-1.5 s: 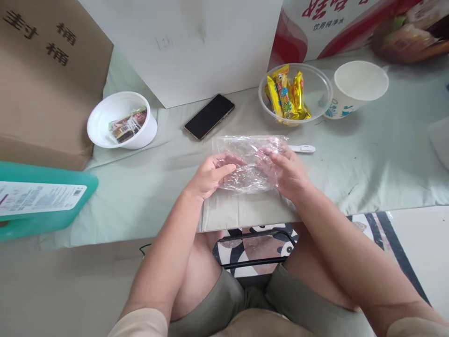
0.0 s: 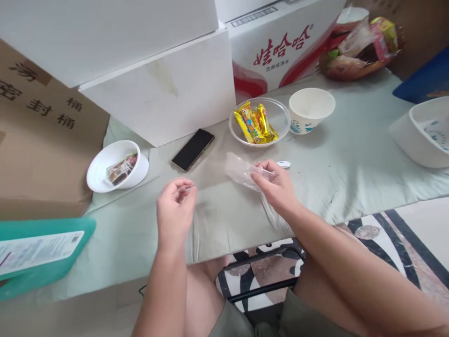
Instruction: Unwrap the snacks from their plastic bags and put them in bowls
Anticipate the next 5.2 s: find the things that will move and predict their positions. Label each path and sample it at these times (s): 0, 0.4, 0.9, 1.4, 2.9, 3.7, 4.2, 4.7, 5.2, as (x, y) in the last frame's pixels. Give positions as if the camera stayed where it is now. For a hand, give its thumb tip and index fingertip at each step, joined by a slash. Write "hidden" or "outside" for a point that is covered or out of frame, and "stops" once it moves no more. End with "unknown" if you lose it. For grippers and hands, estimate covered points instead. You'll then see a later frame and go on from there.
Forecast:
clear plastic wrap: (244, 171) (262, 148) (361, 93) hidden hidden hidden hidden hidden hidden
clear plastic wrap: (119, 171) (119, 171) (119, 171) (119, 171) (119, 171) (123, 180) (121, 185) (177, 173) (219, 196)
small brown and white snack packets: (119, 174) (119, 174) (119, 174) (119, 174) (119, 174) (123, 183) (121, 188) (177, 178) (217, 199)
left hand: (205, 186)/(202, 179) (262, 147)/(261, 144) (345, 84)/(357, 85) (294, 86)/(297, 92) (170, 178)/(180, 184) (138, 193)/(143, 197) (144, 191)/(146, 194) (164, 186)/(175, 174) (211, 189)/(213, 186)
right hand: (247, 177)/(257, 180) (290, 148)/(287, 153) (301, 142)/(295, 146) (299, 146)/(294, 150) (250, 192)/(252, 187) (132, 189)/(127, 179) (132, 187)/(120, 183) (188, 193)/(185, 196) (225, 197)/(229, 181)

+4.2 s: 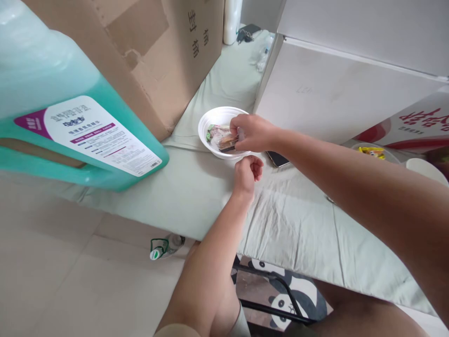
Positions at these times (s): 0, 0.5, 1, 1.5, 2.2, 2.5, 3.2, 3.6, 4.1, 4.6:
clear plastic wrap: (228, 139) (313, 167) (326, 210) (318, 194) (318, 192) (328, 199) (322, 189) (324, 191) (311, 181) (316, 181)
small brown and white snack packets: (228, 141) (311, 172) (323, 212) (314, 194) (314, 191) (323, 198) (317, 190) (319, 192) (307, 182) (312, 181)
white utility knife: (360, 206) (360, 206) (360, 206) (361, 206) (367, 212) (349, 206) (363, 206) (355, 210) (342, 195) (332, 201)
left hand: (253, 159)/(261, 165) (306, 174)/(302, 165) (338, 203)/(321, 197) (326, 199)/(319, 180) (315, 200)/(318, 178) (320, 208)/(330, 184) (325, 203)/(323, 186) (330, 209)/(324, 185) (307, 199)/(313, 176) (319, 196)/(312, 171)
right hand: (240, 148)/(236, 138) (307, 190)/(307, 193) (336, 215)/(341, 203) (352, 210)/(352, 205) (370, 216)/(363, 209) (333, 209)/(341, 199) (358, 201)/(353, 200) (350, 206)/(340, 197) (334, 197)/(327, 191) (322, 200)/(317, 199)

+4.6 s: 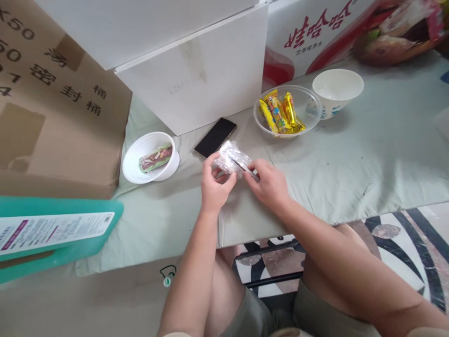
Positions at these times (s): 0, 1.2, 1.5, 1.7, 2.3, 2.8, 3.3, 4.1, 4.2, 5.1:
clear plastic wrap: (231, 160) (248, 173) (233, 176) (238, 176) (250, 183) (258, 201) (252, 198) (245, 191) (248, 191) (244, 204)
small brown and white snack packets: (229, 162) (253, 175) (247, 178) (243, 176) (254, 177) (258, 179) (248, 178) (260, 172) (261, 174) (246, 196)
white utility knife: (249, 171) (298, 166) stops
left hand: (237, 173)/(220, 155) (233, 165)/(235, 165) (209, 175)/(202, 169) (202, 179)/(194, 170) (229, 194)/(235, 196) (234, 201)/(239, 187) (218, 171)/(223, 178) (201, 169)/(206, 173) (202, 168)/(206, 172) (226, 218)/(228, 183)
right hand: (245, 173)/(246, 173) (258, 180)/(256, 165) (267, 175)/(263, 175) (286, 175)/(282, 178) (290, 183)/(286, 187) (286, 186)/(280, 165) (251, 191)/(245, 179) (252, 188)/(249, 173) (253, 190)/(249, 175) (252, 200)/(239, 192)

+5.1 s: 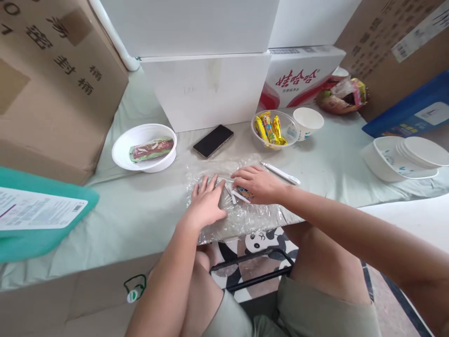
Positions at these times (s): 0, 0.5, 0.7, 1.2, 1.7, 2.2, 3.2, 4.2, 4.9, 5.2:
small brown and white snack packets: (239, 192) (258, 166) (300, 119) (292, 120) (287, 122) stops
left hand: (220, 212)/(223, 181) (219, 211)/(223, 180) (220, 210)/(223, 179) (220, 208)/(223, 178) (220, 207)/(224, 178) (220, 206)/(225, 179) (235, 251)/(246, 228) (201, 208)/(203, 216) (203, 194)/(201, 205) (210, 195)/(203, 197)
right hand: (245, 195)/(234, 188) (257, 175)/(255, 162) (289, 118)/(287, 118) (291, 126)/(295, 115) (288, 118)/(295, 118) (285, 126)/(293, 127) (285, 225)/(273, 223) (284, 226)/(277, 210) (280, 197)/(275, 183) (284, 198)/(279, 182)

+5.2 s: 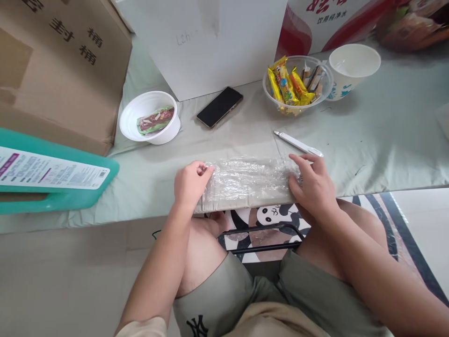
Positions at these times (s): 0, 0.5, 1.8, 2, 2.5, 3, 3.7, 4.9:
clear plastic wrap: (248, 180) (248, 175) (236, 167) (232, 166) (229, 164) (249, 155) (238, 159) (297, 136)
left hand: (211, 168)/(205, 170) (239, 174)/(247, 162) (222, 177)/(227, 177) (214, 175)/(209, 167) (234, 189)/(238, 177) (241, 166)/(243, 166) (224, 150)/(226, 146) (301, 125)/(294, 125)
right hand: (294, 174)/(290, 156) (259, 182)/(254, 164) (252, 175)/(247, 156) (254, 170)/(252, 142) (243, 190)/(233, 171) (265, 166)/(264, 156) (246, 184)/(243, 163) (313, 128)/(302, 129)

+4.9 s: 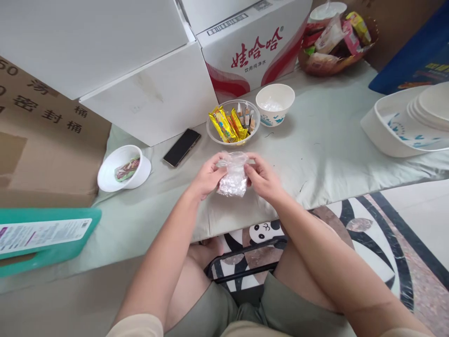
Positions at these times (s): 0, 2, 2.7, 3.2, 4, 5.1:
clear plastic wrap: (233, 174) (275, 96) hidden hidden hidden hidden
plastic-wrapped red and green snack pack: (127, 169) (127, 169) (128, 176) (120, 169) (208, 172) (186, 169)
right hand: (243, 166)/(238, 166) (246, 162)/(264, 175) (129, 178)/(120, 174) (126, 174)/(110, 168) (203, 170)/(201, 175) (236, 175)/(234, 166)

